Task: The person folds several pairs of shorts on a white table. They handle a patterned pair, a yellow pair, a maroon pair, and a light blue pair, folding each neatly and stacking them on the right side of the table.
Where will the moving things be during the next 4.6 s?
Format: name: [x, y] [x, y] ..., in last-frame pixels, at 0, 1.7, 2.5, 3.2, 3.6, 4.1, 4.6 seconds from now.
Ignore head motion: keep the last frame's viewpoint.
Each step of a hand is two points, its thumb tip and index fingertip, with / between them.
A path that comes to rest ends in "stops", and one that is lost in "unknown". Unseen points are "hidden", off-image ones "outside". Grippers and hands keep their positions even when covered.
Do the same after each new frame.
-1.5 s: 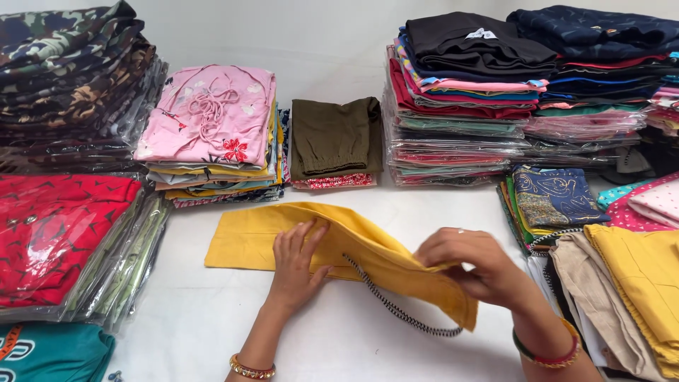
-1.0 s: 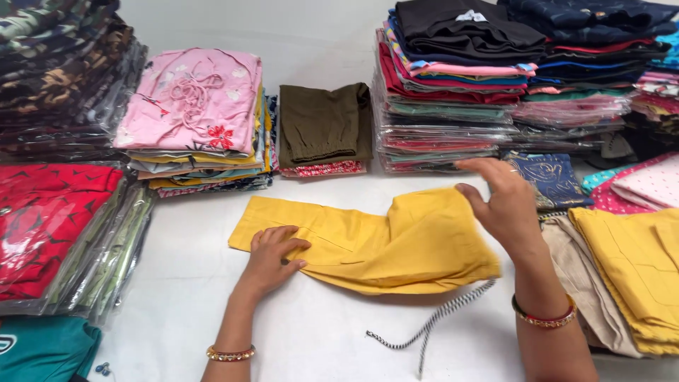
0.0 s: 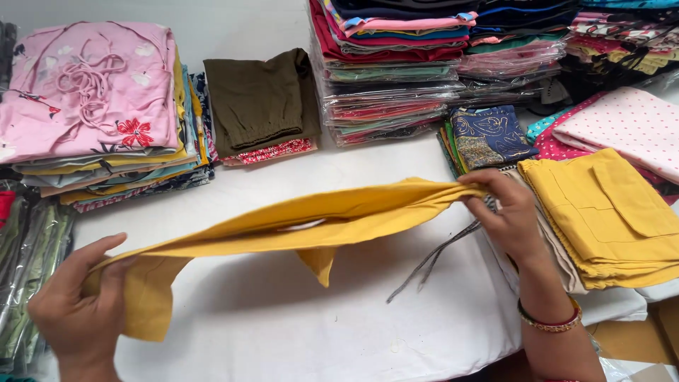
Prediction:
yellow cargo pants with striped drawstring: [292, 226] [295, 235] [301, 236] [300, 250] [292, 252] [299, 234] [304, 233]
left hand: [120, 258]/[116, 244] [179, 250]/[179, 238] [184, 254]/[183, 241] [165, 286]/[153, 258] [160, 284]/[149, 260] [165, 269]/[155, 250] [274, 314]/[259, 315]
right hand: [464, 198]/[466, 182] [408, 331]/[408, 325] unknown

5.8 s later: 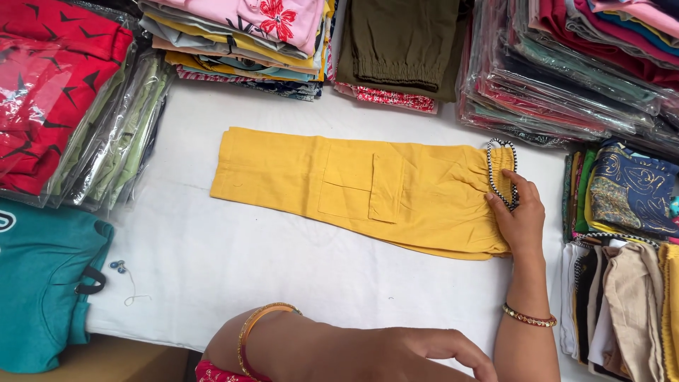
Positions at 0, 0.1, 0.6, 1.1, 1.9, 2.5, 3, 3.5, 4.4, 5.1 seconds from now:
yellow cargo pants with striped drawstring: [371, 191] [371, 190] [369, 190] [374, 188] [423, 204] [431, 202] [421, 206] [416, 203] [446, 215] [448, 202]
left hand: outside outside outside [253, 135]/[240, 111] [365, 164]/[358, 103] [397, 211]/[406, 180] [338, 181]/[321, 137] [344, 170]/[332, 119] [426, 190]/[435, 183] [432, 228]/[445, 199]
right hand: [487, 195]/[505, 172] [487, 195]/[505, 172] [486, 193]/[504, 171] [491, 193]/[509, 170] [507, 200]/[518, 185] [465, 209]/[466, 196] [466, 207]/[479, 178] [498, 199]/[504, 183] [483, 202]/[504, 175] [472, 203]/[501, 168]

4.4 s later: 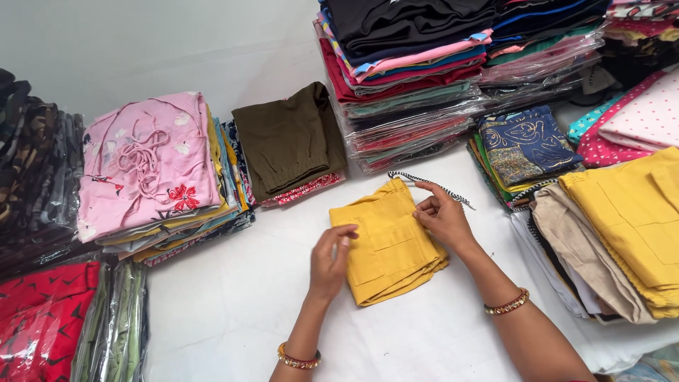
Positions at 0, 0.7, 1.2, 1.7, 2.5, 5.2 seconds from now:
yellow cargo pants with striped drawstring: [386, 244] [383, 231] [386, 232] [387, 235] outside outside
left hand: [350, 239]/[357, 228] [381, 261]/[379, 231] [368, 253]/[373, 242] [365, 247]/[365, 229] [355, 239]/[343, 218] unknown
right hand: [413, 214]/[416, 185] [401, 222]/[408, 181] [411, 227]/[414, 198] [405, 218]/[406, 185] outside outside

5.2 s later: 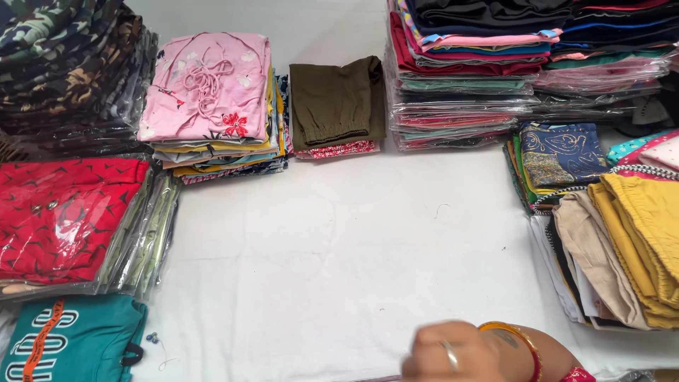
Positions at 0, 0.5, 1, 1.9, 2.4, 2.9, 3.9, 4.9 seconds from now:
maroon cargo pants: hidden hidden [221, 323] [340, 308] [350, 297] [351, 188] [357, 233] [373, 226]
right hand: [410, 381]/[420, 381] [391, 261]/[386, 259] [402, 243]/[396, 241] [387, 312]/[367, 281] [404, 291]/[388, 265] [521, 200]/[532, 204] [468, 236]/[472, 206] [512, 190]/[535, 159]

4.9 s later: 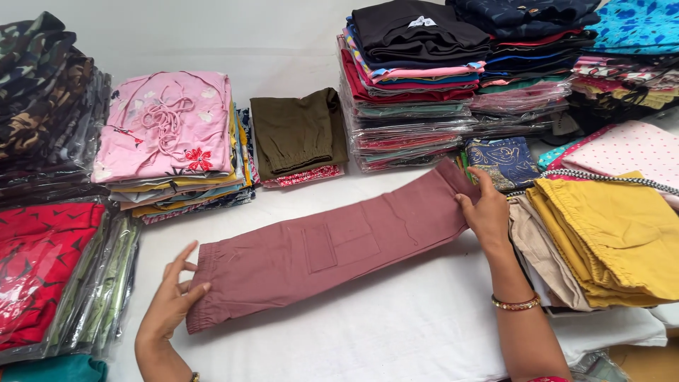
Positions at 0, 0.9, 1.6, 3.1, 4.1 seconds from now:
maroon cargo pants: [334, 244] [331, 250] [331, 250] [337, 252] [314, 272]
left hand: [208, 284]/[189, 241] [276, 263]/[275, 240] [284, 261]/[280, 236] [291, 275]/[291, 247] [343, 245]/[337, 227]
right hand: [455, 197]/[471, 168] [401, 233]/[403, 229] [488, 303]/[492, 305] [484, 224]/[485, 215] [359, 294]/[356, 267]

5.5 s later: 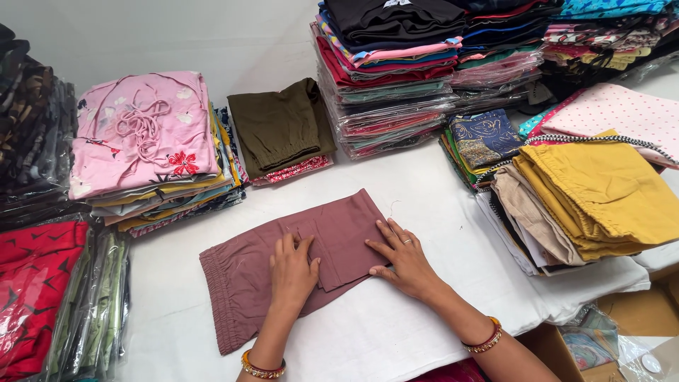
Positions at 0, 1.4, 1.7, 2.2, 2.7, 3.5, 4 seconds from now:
maroon cargo pants: [302, 260] [276, 262] [253, 275] [251, 281] [254, 278] [262, 259] [677, 145]
left hand: [317, 260]/[312, 236] [255, 253]/[242, 217] [219, 284]/[203, 253] [206, 284]/[184, 267] [215, 277]/[212, 279] [240, 254]/[239, 239] [628, 168]/[614, 117]
right hand: [368, 274]/[367, 242] [330, 249]/[327, 227] [328, 253]/[325, 232] [321, 313]/[302, 271] [317, 324]/[300, 278] [312, 246]/[311, 211] outside

